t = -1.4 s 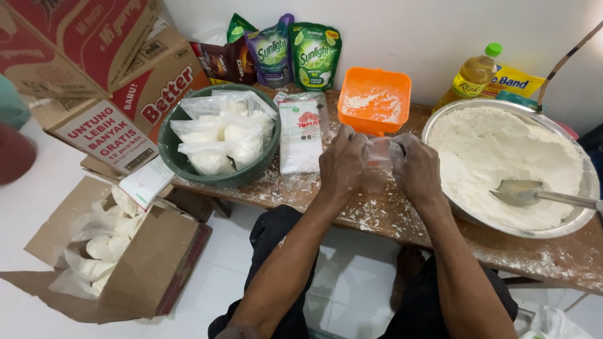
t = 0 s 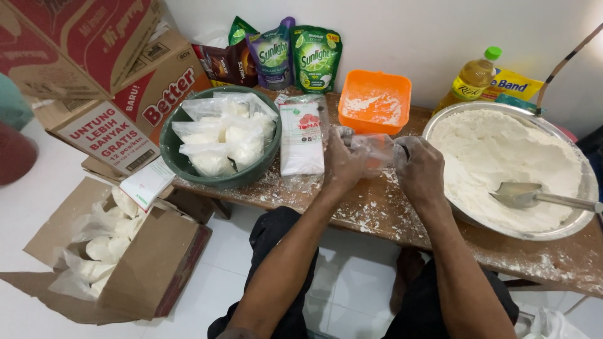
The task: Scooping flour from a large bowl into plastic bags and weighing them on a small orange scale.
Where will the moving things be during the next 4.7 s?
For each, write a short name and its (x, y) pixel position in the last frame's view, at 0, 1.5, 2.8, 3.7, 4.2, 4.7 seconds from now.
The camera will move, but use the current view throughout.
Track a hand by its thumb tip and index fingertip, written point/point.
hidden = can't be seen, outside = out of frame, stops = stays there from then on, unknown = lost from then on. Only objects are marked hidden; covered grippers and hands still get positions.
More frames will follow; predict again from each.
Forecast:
left hand: (366, 150)/(353, 136) (361, 145)/(364, 147) (365, 157)/(355, 146) (366, 147)/(365, 139) (358, 145)/(355, 137) (359, 142)/(360, 143)

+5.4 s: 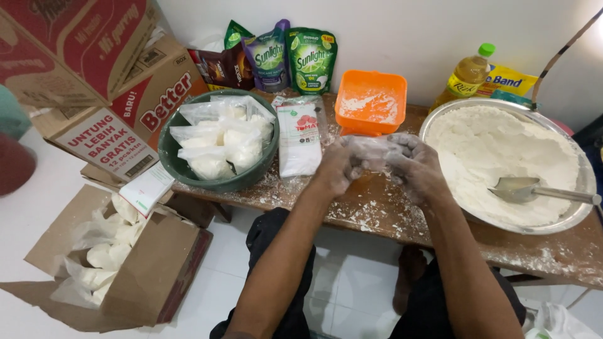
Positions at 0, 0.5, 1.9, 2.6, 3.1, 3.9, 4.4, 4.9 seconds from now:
clear plastic bag: (371, 153) (366, 150) (378, 169) (378, 163) (382, 161) (439, 150) (512, 139) (487, 126)
metal scoop: (530, 190) (530, 190) (530, 190) (530, 190) (530, 190) (530, 190) (530, 190) (505, 188)
left hand: (364, 147)/(359, 144) (363, 157)/(354, 141) (367, 163)/(362, 165) (367, 155)/(366, 155) (370, 152)/(366, 153) (438, 128)/(429, 139) (514, 116)/(510, 119) (482, 102)/(475, 106)
right hand: (386, 152)/(388, 140) (367, 154)/(375, 155) (377, 165)/(384, 154) (390, 168)/(390, 166) (394, 164)/(395, 163) (456, 142)/(462, 146) (535, 145)/(534, 143) (527, 194)/(523, 196)

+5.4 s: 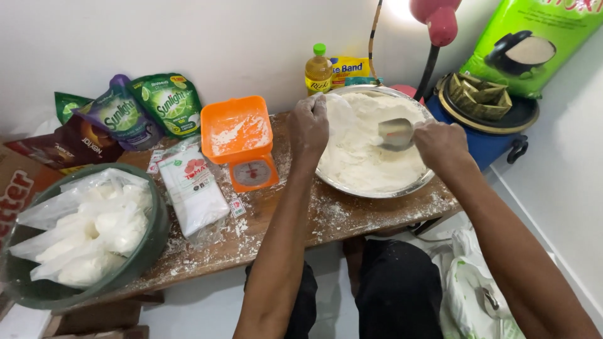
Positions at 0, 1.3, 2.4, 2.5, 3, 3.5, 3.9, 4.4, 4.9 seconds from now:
clear plastic bag: (339, 117) (352, 118) (387, 135) (388, 135) (390, 140) (384, 134) (381, 135) (375, 136) (376, 140)
metal scoop: (403, 135) (414, 127) (415, 130) (412, 128) (392, 129) (388, 118) (418, 116) (402, 151) (401, 151)
left hand: (323, 97)/(323, 98) (339, 99)/(334, 92) (384, 118)/(376, 142) (381, 118)/(377, 140) (381, 122)/(385, 134) (371, 117)/(369, 138) (365, 118)/(362, 136) (361, 118)/(364, 125) (364, 117)/(367, 125)
right hand: (428, 144)/(426, 140) (429, 139)/(430, 129) (440, 133)/(446, 143) (443, 124)/(453, 142) (411, 105)/(411, 115) (429, 99)/(431, 110) (448, 117)/(450, 112) (425, 149)/(424, 150) (390, 130)/(390, 131)

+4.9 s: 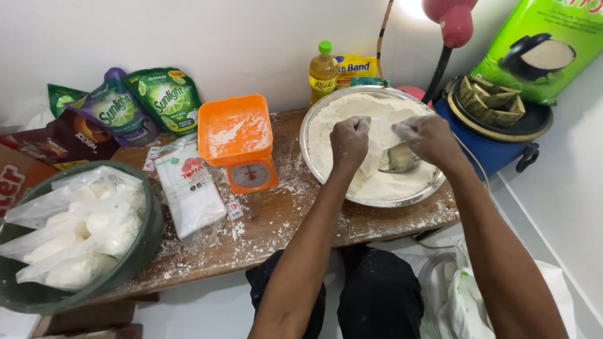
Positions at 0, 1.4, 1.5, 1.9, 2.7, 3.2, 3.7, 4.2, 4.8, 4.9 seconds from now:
clear plastic bag: (379, 143) (393, 115) (395, 110) (394, 103) (395, 123) (373, 105) (274, 82) (221, 99) (231, 112) (230, 112)
left hand: (368, 119)/(370, 127) (381, 111)/(374, 93) (381, 107)/(369, 97) (359, 148)/(358, 139) (386, 106)/(384, 111) (356, 81)/(359, 89) (248, 53)/(252, 66) (191, 70)/(193, 83) (212, 90)/(217, 97) (214, 90)/(218, 97)
right hand: (395, 134)/(394, 134) (412, 103)/(408, 106) (417, 99)/(414, 104) (421, 91)/(421, 93) (409, 114)/(408, 116) (397, 86)/(395, 95) (297, 58)/(301, 69) (236, 79)/(241, 78) (239, 89)/(252, 101) (231, 87)/(249, 103)

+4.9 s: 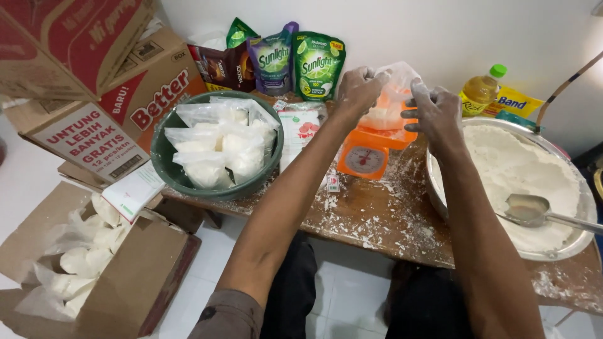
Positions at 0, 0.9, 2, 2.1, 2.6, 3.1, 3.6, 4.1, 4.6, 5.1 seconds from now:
clear plastic bag: (390, 99) (389, 100) (394, 98) (396, 92) (470, 114) (518, 162) (531, 154) (520, 150) (525, 154) (516, 150)
metal scoop: (542, 214) (542, 214) (542, 214) (542, 214) (542, 214) (542, 214) (542, 213) (539, 209) (580, 237) (527, 237)
left hand: (387, 74)/(382, 82) (321, 87)/(327, 90) (385, 71)/(386, 86) (387, 65)/(388, 80) (469, 78)/(467, 99) (515, 129)/(517, 141) (525, 122)/(525, 132) (516, 119)/(513, 130) (519, 122)/(519, 131) (512, 119)/(514, 128)
right hand: (416, 77)/(413, 97) (464, 103)/(449, 117) (414, 74)/(407, 98) (423, 74)/(418, 94) (507, 104)/(499, 117) (560, 155)/(553, 151) (575, 208)/(578, 208) (574, 211)/(558, 219) outside (551, 246)/(546, 256)

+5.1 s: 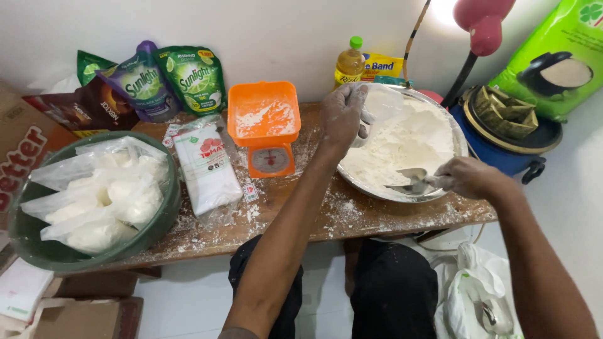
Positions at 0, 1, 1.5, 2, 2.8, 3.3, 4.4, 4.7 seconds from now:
clear plastic bag: (378, 113) (391, 115) (396, 117) (395, 128) (400, 140) (405, 142) (389, 134) (384, 137)
metal scoop: (421, 181) (426, 161) (413, 167) (441, 165) (438, 153) (428, 140) (398, 126) (385, 136)
left hand: (364, 87)/(370, 93) (380, 90)/(384, 97) (386, 92)/(388, 106) (383, 108)/(377, 125) (399, 122)/(385, 144) (401, 124)/(393, 146) (384, 117)/(389, 123) (379, 119)/(385, 128)
right hand: (439, 182)/(439, 191) (447, 165)/(456, 175) (440, 171)/(438, 179) (468, 173)/(469, 182) (464, 167)/(466, 162) (445, 137)/(461, 147) (415, 93)/(415, 104) (393, 107)/(394, 102)

